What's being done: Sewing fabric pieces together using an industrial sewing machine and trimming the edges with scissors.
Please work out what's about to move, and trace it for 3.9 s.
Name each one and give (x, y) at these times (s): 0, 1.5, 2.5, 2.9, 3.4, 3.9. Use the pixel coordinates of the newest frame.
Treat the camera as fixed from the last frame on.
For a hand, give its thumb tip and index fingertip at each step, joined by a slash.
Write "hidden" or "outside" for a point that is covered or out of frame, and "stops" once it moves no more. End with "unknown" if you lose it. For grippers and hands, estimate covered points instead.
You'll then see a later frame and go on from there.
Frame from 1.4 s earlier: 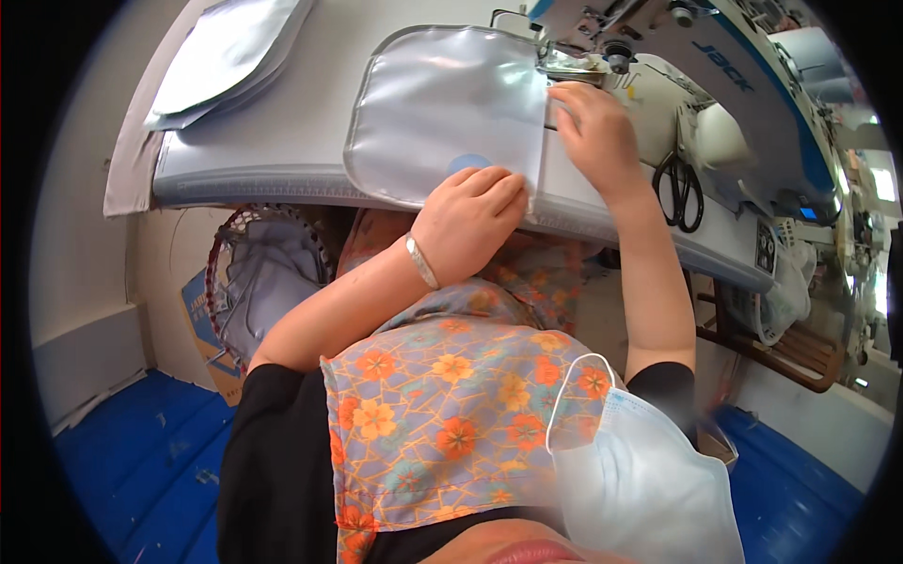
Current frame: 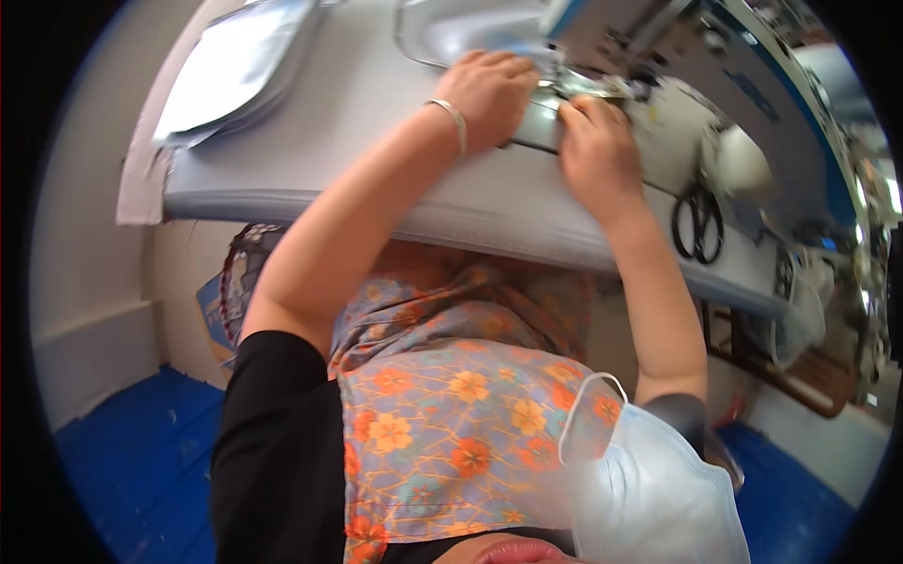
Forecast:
translucent gray fabric panel with blue dot: (468, 25) (485, 42) (485, 42) (485, 42) hidden hidden
translucent gray fabric panel with blue dot: (233, 63) (419, 149) (456, 135) (467, 102) (469, 74) (452, 124)
left hand: (517, 92)/(528, 78) (493, 179)/(503, 156) (509, 163)/(532, 130) (403, 149)/(437, 128) (411, 110)/(431, 92) (489, 205)/(505, 187)
right hand: (573, 130)/(563, 107) (556, 153)/(541, 129) (570, 143)/(557, 124) (568, 147)/(556, 126) (549, 141)/(547, 111) (556, 139)/(552, 113)

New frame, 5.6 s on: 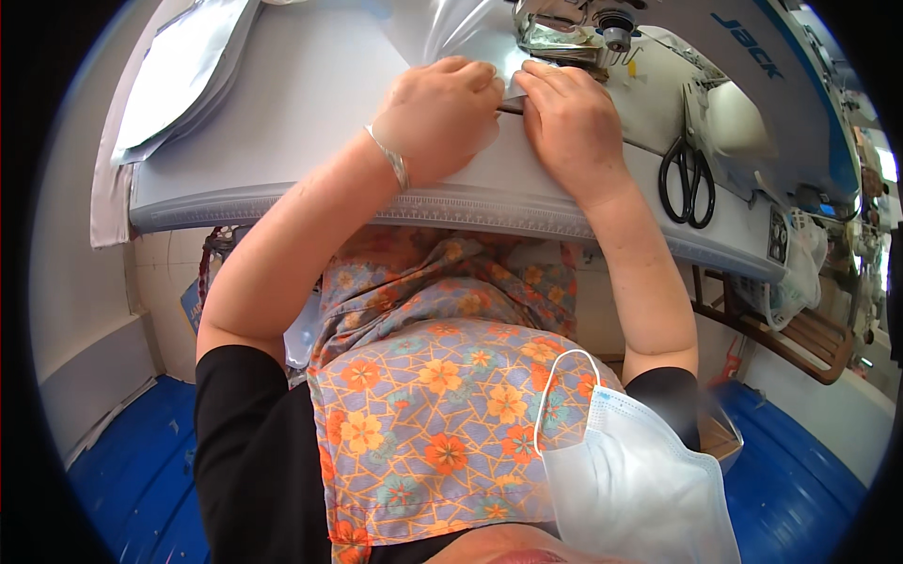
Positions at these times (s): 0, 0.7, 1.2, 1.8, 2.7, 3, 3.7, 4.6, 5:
translucent gray fabric panel with blue dot: hidden (304, 12) (328, 66) (331, 230) (371, 281) (268, 269) (239, 314) stops
translucent gray fabric panel with blue dot: (449, 31) (425, 22) (433, 95) (418, 122) (355, 151) (355, 151) (355, 151) (414, 87) (418, 37)
black-handled scissors: (686, 166) (686, 166) (686, 166) (686, 166) (475, 253) (519, 250) (689, 189) (698, 165) (698, 165)
left hand: (488, 112)/(494, 97) (336, 55)/(343, 43) (365, 186)/(369, 177) (475, 286)/(478, 276) (373, 210)/(377, 207) (227, 227)/(232, 217) (338, 225)/(338, 199) (478, 181)/(498, 152) (477, 115)/(499, 96)
right hand: (529, 95)/(518, 75) (520, 100)/(515, 69) (533, 97)/(521, 71) (647, 145)/(652, 119) (483, 285)/(466, 225) (532, 252)/(518, 202) (687, 195)/(703, 174) (544, 97)/(522, 75) (542, 98)/(520, 75)

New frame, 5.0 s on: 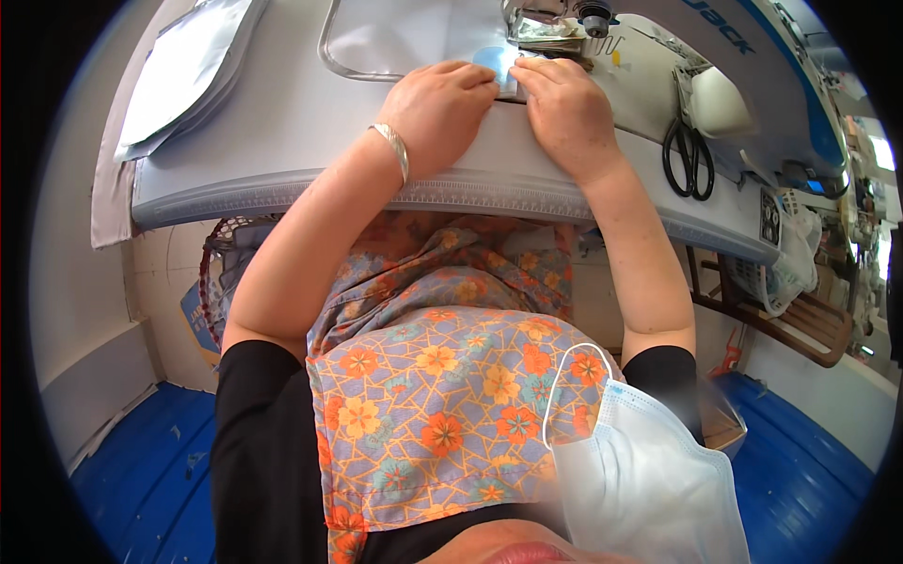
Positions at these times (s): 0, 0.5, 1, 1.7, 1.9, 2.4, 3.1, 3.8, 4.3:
translucent gray fabric panel with blue dot: (419, 31) (399, 9) outside outside outside outside outside outside hidden
translucent gray fabric panel with round logo: (183, 73) (183, 73) (183, 73) (176, 87) (186, 79) (136, 86) (391, 137) (403, 122) (413, 94)
left hand: (474, 106)/(493, 88) (470, 49)/(478, 37) (220, 80)/(204, 79) (210, 75)/(200, 72) (208, 70)/(199, 82) (118, 89)/(122, 80) (481, 87)/(496, 58) (479, 72)/(503, 49) (403, 169)/(432, 128)
right hand: (534, 90)/(513, 69) (529, 77)/(516, 58) (540, 86)/(527, 65) (542, 86)/(528, 66) (543, 87)/(529, 68) (550, 92)/(539, 73) (509, 124)/(496, 95) (512, 93)/(503, 72) (526, 94)/(510, 78)

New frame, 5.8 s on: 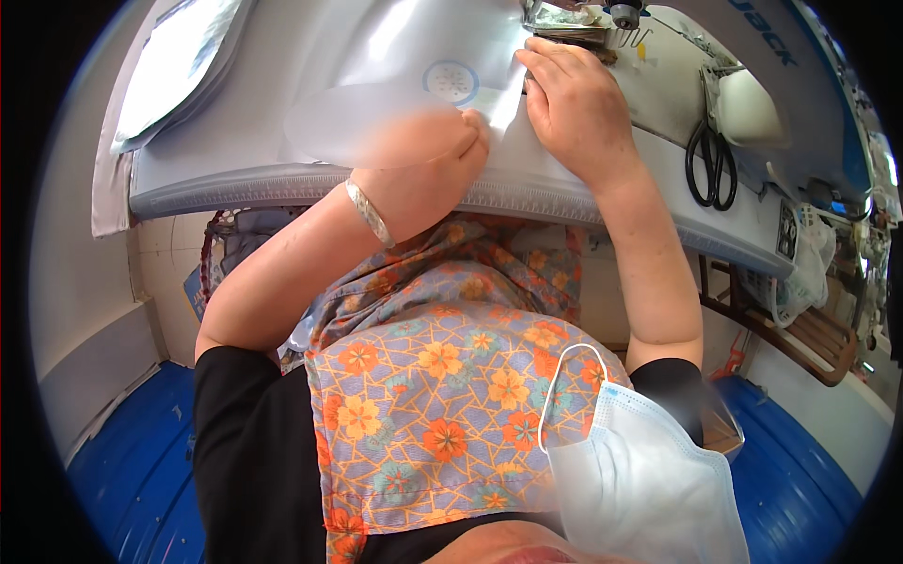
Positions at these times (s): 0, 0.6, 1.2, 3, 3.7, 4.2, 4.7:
translucent gray fabric panel with blue dot: hidden hidden hidden (297, 2) (319, 91) (339, 156) (350, 281)
translucent gray fabric panel with round logo: (409, 63) (430, 28) (422, 45) (428, 7) (453, 78) (462, 101) (387, 115)
black-handled scissors: (708, 151) (708, 151) (708, 151) (708, 151) (708, 151) (708, 151) (667, 162)
left hand: (459, 160)/(478, 133) (388, 57)/(417, 29) (433, 128)/(444, 107) (330, 38)/(348, 17) (416, 212)/(424, 197) (479, 261)/(477, 257) (375, 198)/(378, 190)

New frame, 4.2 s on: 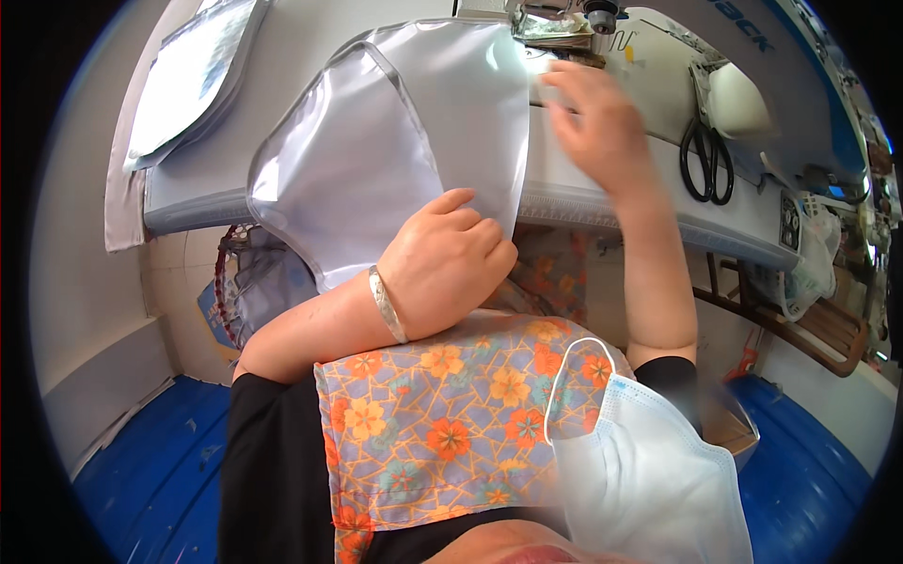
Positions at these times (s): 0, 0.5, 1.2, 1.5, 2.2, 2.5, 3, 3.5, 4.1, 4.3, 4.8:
translucent gray fabric panel with blue dot: (343, 169) (356, 284) (348, 270) (240, 298) (249, 291) stops
translucent gray fabric panel with round logo: (459, 113) (388, 129) (388, 129) (388, 129) (394, 107) (404, 112) (408, 87) (412, 43) (400, 10) (380, 5) outside
translucent fabric panel with blue lettering: (190, 78) (190, 78) (190, 78) (190, 78) (190, 78) (190, 78) (190, 78) (190, 78) (190, 78) (190, 78) (161, 99)
black-handled scissors: (704, 147) (664, 160) (456, 230) (592, 180) (698, 141) stops
left hand: (482, 267)/(481, 263) (380, 209)/(383, 201) (352, 184)/(356, 179) (159, 255)/(163, 246) (425, 206)/(441, 172) (477, 203)/(492, 177) (475, 181)/(492, 152) (467, 116)/(489, 90) (468, 53)/(484, 44) (469, 39)/(486, 19) (185, 101)/(169, 85)
right hand: (565, 101)/(557, 79) (670, 176)/(671, 132) (469, 245)/(455, 215) (613, 189)/(586, 150) (699, 148)/(713, 130) (561, 73)/(554, 50) (535, 76)/(512, 59) (536, 77)/(512, 58) (533, 73)/(516, 54) (533, 71)/(515, 52) (552, 73)/(535, 54)

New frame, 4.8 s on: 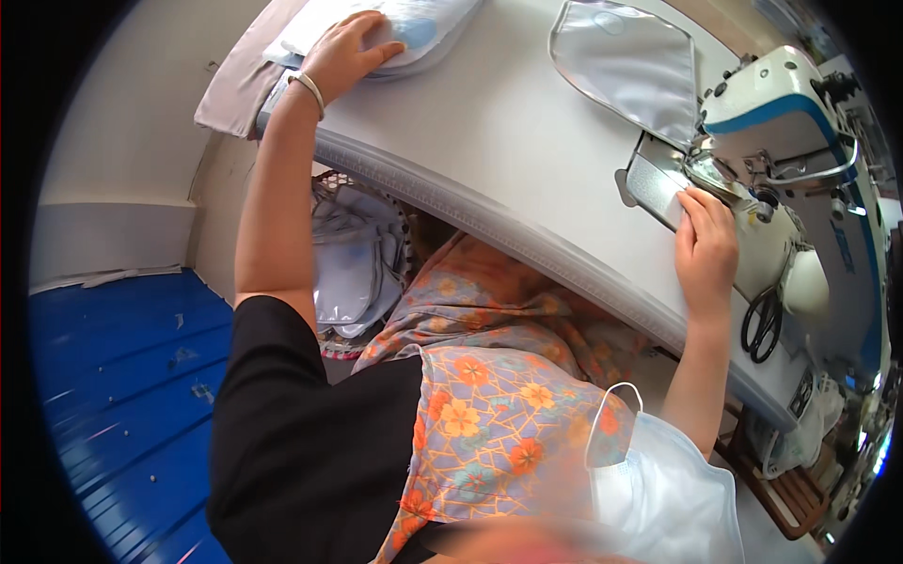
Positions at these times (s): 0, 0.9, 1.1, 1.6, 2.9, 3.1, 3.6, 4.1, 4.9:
translucent fabric panel with blue lettering: (381, 28) (379, 24) (328, 18) hidden (589, 204) (592, 202) (615, 194) (621, 168) (620, 146)
left hand: (392, 46)/(385, 21) outside outside unknown
right hand: (689, 214)/(684, 193) (691, 215)/(686, 196) (690, 213)/(685, 194) (692, 221)/(687, 202) (667, 212)/(667, 194) (671, 213)/(669, 194) (672, 222)/(667, 200) (668, 218)/(665, 194) (657, 207)/(663, 179)

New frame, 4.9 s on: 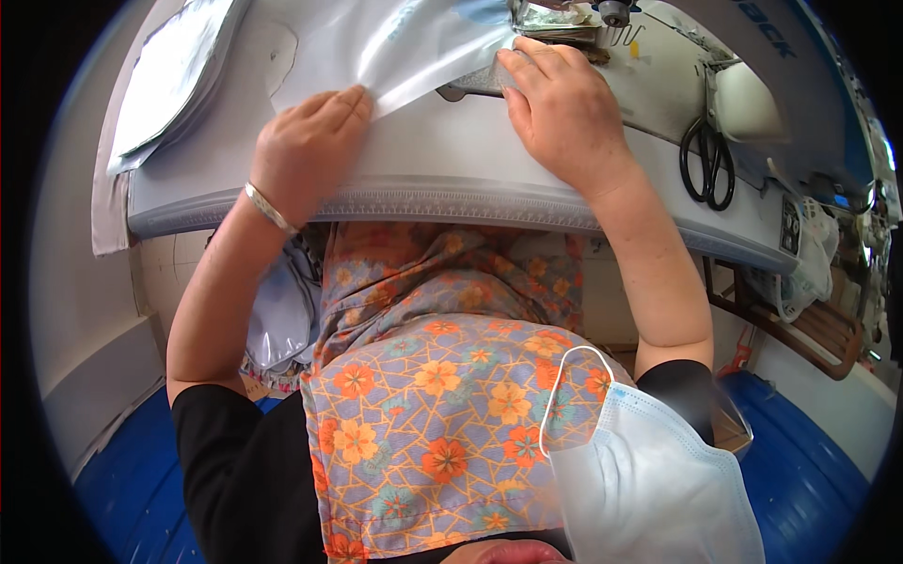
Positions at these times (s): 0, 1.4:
translucent fabric panel with blue lettering: (388, 49) (412, 34)
left hand: (349, 127)/(367, 98) (363, 93)/(386, 67)

